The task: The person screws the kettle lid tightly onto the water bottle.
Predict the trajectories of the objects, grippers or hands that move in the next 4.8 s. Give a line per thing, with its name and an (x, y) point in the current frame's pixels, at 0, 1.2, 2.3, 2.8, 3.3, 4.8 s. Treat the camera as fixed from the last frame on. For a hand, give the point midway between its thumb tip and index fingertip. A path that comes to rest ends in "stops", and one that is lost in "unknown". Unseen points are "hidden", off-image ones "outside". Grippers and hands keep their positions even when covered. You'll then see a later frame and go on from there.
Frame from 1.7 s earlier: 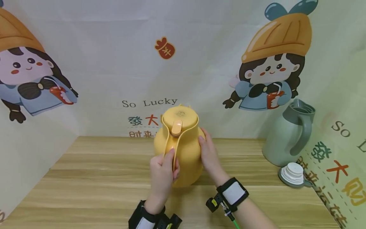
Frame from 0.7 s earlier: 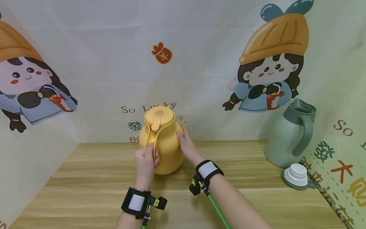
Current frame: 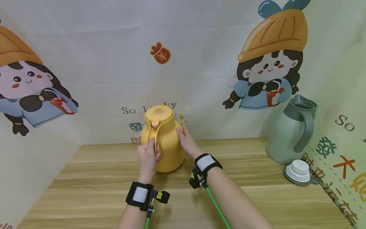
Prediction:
gray-green kettle: (291, 131) (291, 131) (291, 131) (291, 131) (292, 130) (283, 128)
left hand: (154, 143) (152, 139) (208, 126) (231, 115) (235, 123) (244, 134)
right hand: (176, 124) (179, 138) (265, 132) (302, 118) (290, 121) (290, 122)

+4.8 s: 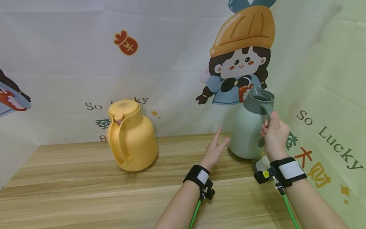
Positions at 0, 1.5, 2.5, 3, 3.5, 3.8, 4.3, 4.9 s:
gray-green kettle: (251, 124) (227, 127) (205, 153) (198, 168) (190, 175) (188, 177) stops
left hand: (218, 130) (207, 132) (188, 157) (181, 169) (174, 175) (172, 176) stops
right hand: (258, 118) (239, 127) (216, 161) (204, 180) (192, 188) (189, 190) (185, 190) (181, 189)

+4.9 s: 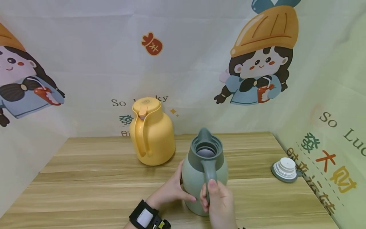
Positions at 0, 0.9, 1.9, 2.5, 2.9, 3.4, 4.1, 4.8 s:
left hand: (188, 172) (188, 171) (194, 177) (210, 171) (212, 170) stops
right hand: (201, 183) (200, 182) (249, 146) (265, 135) (263, 148) (260, 157) (264, 167) (263, 168)

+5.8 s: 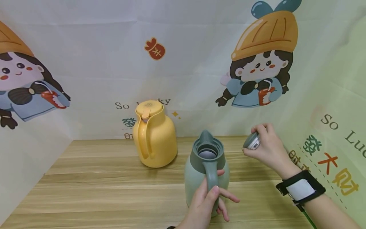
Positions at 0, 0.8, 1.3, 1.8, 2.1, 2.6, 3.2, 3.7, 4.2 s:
gray-green lid with white stopper: (253, 142) (238, 127) (233, 126) (220, 129) (214, 133) (210, 139) (208, 143) stops
right hand: (239, 139) (230, 127) (228, 128) (213, 131) (207, 135) (201, 141) (200, 145) (200, 146) (207, 130)

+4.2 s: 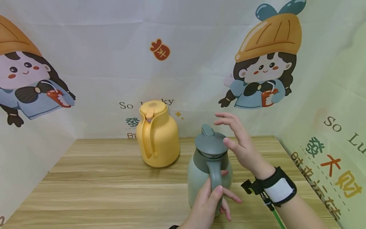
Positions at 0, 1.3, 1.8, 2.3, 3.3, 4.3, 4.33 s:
right hand: (211, 130) (198, 137) (202, 139) (200, 141) (200, 141) (205, 142) (206, 141)

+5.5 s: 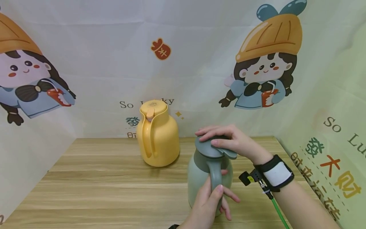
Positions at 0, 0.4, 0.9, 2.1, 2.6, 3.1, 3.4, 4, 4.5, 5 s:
right hand: (199, 139) (200, 139) (199, 139) (198, 138) (201, 130) (203, 137) (200, 142) stops

